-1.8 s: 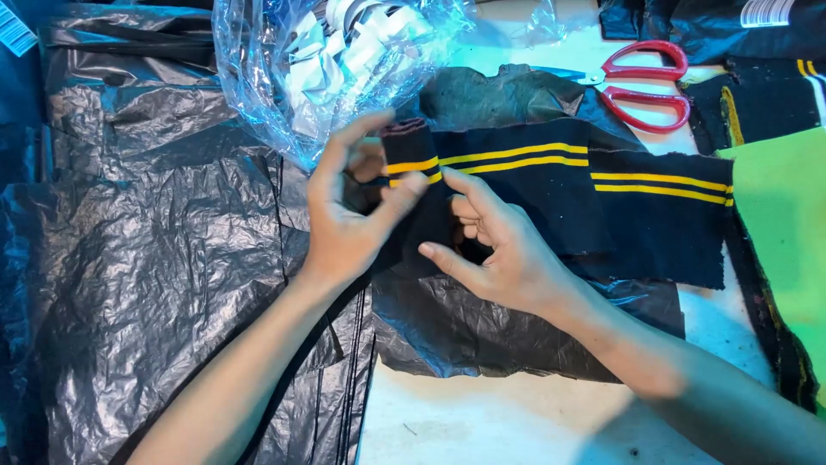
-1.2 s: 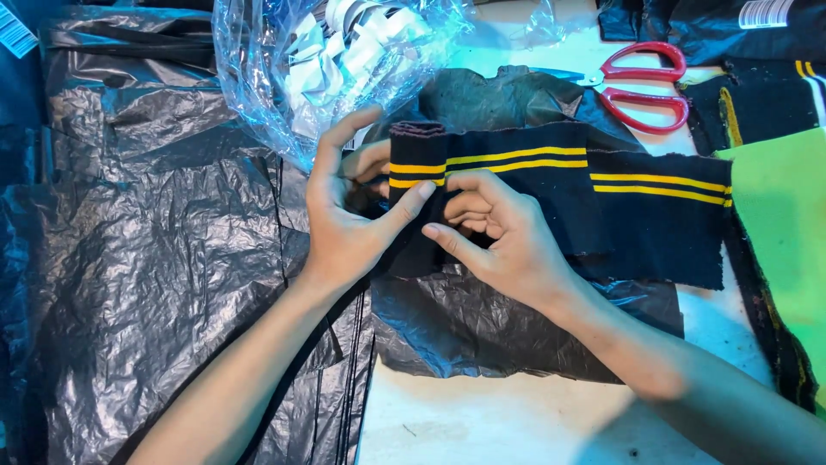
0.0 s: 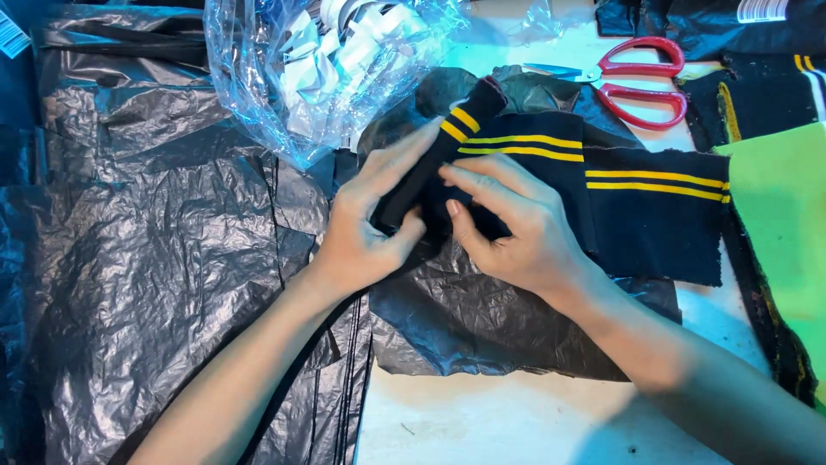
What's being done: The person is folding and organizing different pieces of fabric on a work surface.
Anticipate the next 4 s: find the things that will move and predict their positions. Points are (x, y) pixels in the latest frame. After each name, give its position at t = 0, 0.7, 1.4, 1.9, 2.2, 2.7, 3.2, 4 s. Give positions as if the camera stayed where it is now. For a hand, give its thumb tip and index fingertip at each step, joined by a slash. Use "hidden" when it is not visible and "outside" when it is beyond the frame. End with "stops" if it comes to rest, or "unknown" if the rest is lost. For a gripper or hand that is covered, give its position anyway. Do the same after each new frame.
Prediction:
black fabric strip with yellow stripes: (529, 168) (482, 194) (451, 183) (474, 178) (479, 191) (484, 204) (476, 205) (481, 196)
left hand: (415, 210)/(434, 132) (356, 155)/(324, 146) (310, 136)/(281, 137) (308, 138)/(281, 142) (370, 152)/(338, 131) (402, 167)/(384, 140) (394, 159)/(375, 145) (389, 159)/(387, 125)
right hand: (450, 201)/(440, 169) (480, 165)/(504, 114) (523, 162)/(567, 193) (604, 102)/(631, 164) (523, 172)/(516, 57) (482, 171)/(497, 135) (482, 170)/(487, 147) (488, 160)/(475, 136)

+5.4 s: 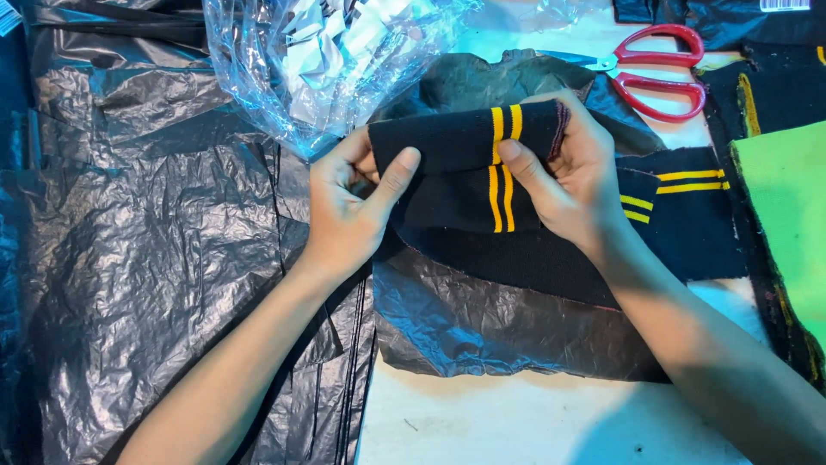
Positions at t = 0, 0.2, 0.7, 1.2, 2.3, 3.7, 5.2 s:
black fabric strip with yellow stripes: (490, 191) (477, 182) (479, 181) (475, 182) (497, 188) (484, 174) (486, 180)
left hand: (410, 159)/(415, 139) (385, 141)/(382, 146) (385, 142)/(380, 152) (381, 139)/(371, 153) (372, 169)/(420, 157) (423, 194)/(439, 154) (435, 202)/(448, 149)
right hand: (503, 148)/(511, 127) (553, 103)/(541, 111) (522, 129)/(536, 109) (561, 101)/(541, 113) (547, 159)/(522, 128) (524, 160)/(496, 164) (481, 166)/(561, 62)

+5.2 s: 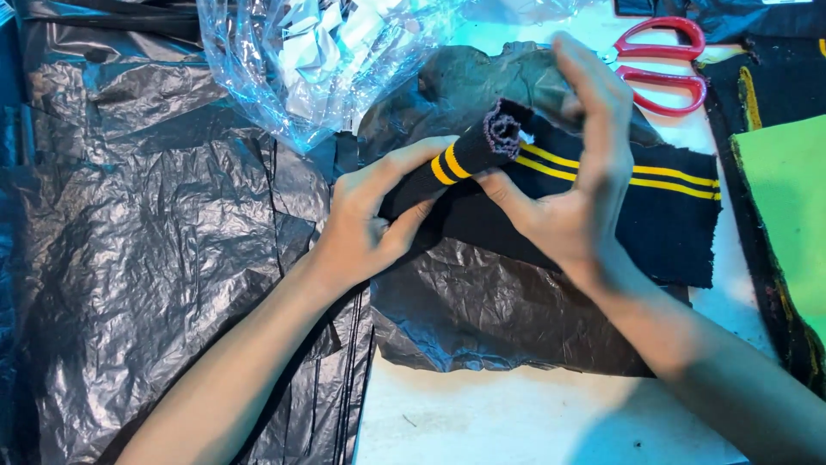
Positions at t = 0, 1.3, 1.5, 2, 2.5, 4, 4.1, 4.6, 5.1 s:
black fabric strip with yellow stripes: (484, 174) (485, 171) (481, 168) (470, 160) (415, 148) (468, 172) (467, 169) (469, 187) (467, 210)
left hand: (433, 196)/(446, 143) (442, 193)/(406, 131) (448, 194)/(428, 141) (424, 178)/(409, 135) (294, 121)/(250, 84) (402, 160)/(396, 105) (401, 146)/(396, 88) (395, 138)/(380, 87) (429, 150)/(387, 101)
right hand: (479, 160)/(559, 54) (494, 150)/(511, 107) (489, 154)/(502, 120) (459, 196)/(486, 125) (491, 144)/(516, 147) (497, 170)/(488, 131) (495, 164)/(483, 147) (506, 119)/(471, 122) (526, 113)/(497, 84)

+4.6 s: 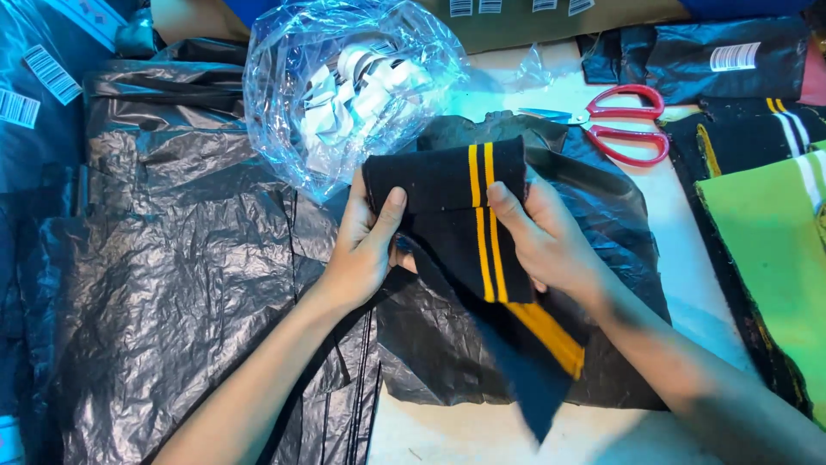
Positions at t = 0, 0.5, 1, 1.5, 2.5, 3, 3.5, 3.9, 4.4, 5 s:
black fabric strip with yellow stripes: (465, 232) (464, 252) (453, 261) (447, 259) (445, 249) (444, 232) (443, 208) (442, 210) (454, 186) (448, 213)
left hand: (401, 192)/(388, 150) (430, 202)/(394, 160) (414, 201)/(409, 157) (380, 187)/(405, 166) (424, 203)/(411, 154) (421, 222)/(399, 159) (413, 199)/(404, 176) (407, 202)/(397, 159) (405, 207)/(391, 184) (446, 237)/(426, 182)
right hand: (493, 177)/(464, 179) (511, 171)/(486, 148) (482, 201)/(470, 189) (482, 206)/(469, 168) (482, 215)/(482, 179) (495, 226)/(479, 157) (483, 201)/(491, 155) (494, 224)/(480, 182) (470, 237)/(496, 213) (456, 233)/(468, 185)

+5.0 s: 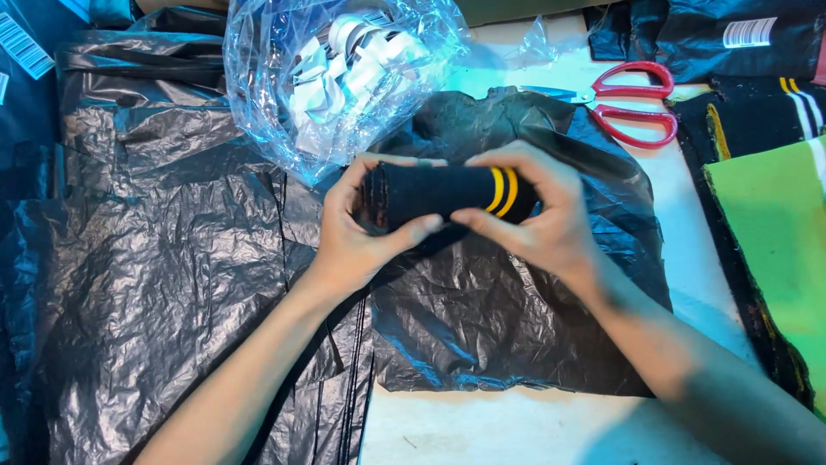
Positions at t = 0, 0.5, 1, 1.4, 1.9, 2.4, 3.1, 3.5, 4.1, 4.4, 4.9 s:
black fabric strip with yellow stripes: (448, 194) (454, 217) (566, 68) (557, 85) (534, 106) (531, 98) stops
black plastic sheet: (516, 265) (516, 265) (512, 248) (517, 254) (512, 274) (511, 285) (524, 262) (510, 251) (498, 229) (509, 217) (494, 197)
left hand: (445, 221)/(423, 161) (441, 222)/(425, 192) (469, 266)/(475, 217) (462, 289)/(467, 262) (455, 325)/(455, 291) (464, 321)/(453, 292) (364, 153)/(342, 134) (390, 171)/(375, 150) (381, 164)/(345, 136) (391, 169)/(342, 120) (335, 147)/(279, 106)
right hand: (455, 216)/(469, 165) (475, 238)/(476, 215) (607, 73)/(612, 66) (617, 73)/(611, 71) (556, 112)/(562, 69) (526, 144)/(518, 107) (525, 160)/(553, 109) (546, 152)/(577, 120) (588, 80)/(600, 81) (633, 57)/(648, 62) (718, 71)/(603, 97)

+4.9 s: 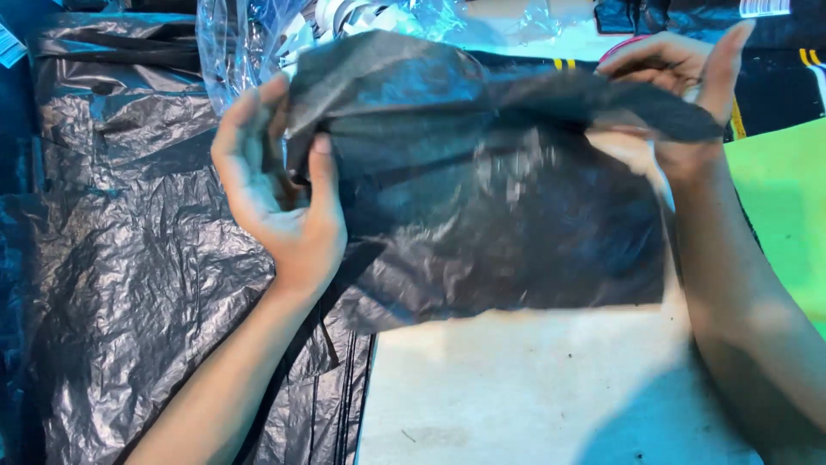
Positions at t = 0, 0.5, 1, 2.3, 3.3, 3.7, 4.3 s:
black plastic sheet: (490, 187) (476, 206) (498, 221) (572, 186) (551, 181) (554, 180) (563, 160)
left hand: (317, 136)/(254, 92) (308, 147)/(309, 141) (347, 159)/(371, 156) (426, 196)/(390, 151) (415, 186)/(399, 141) (405, 176)/(390, 122) (406, 181)/(360, 95)
right hand: (739, 41)/(610, 73) (607, 217)/(583, 99) (690, 111)/(687, 106) (723, 108)/(762, 82) (678, 167)/(774, 61) (673, 164)/(727, 177) (683, 152)/(748, 188)

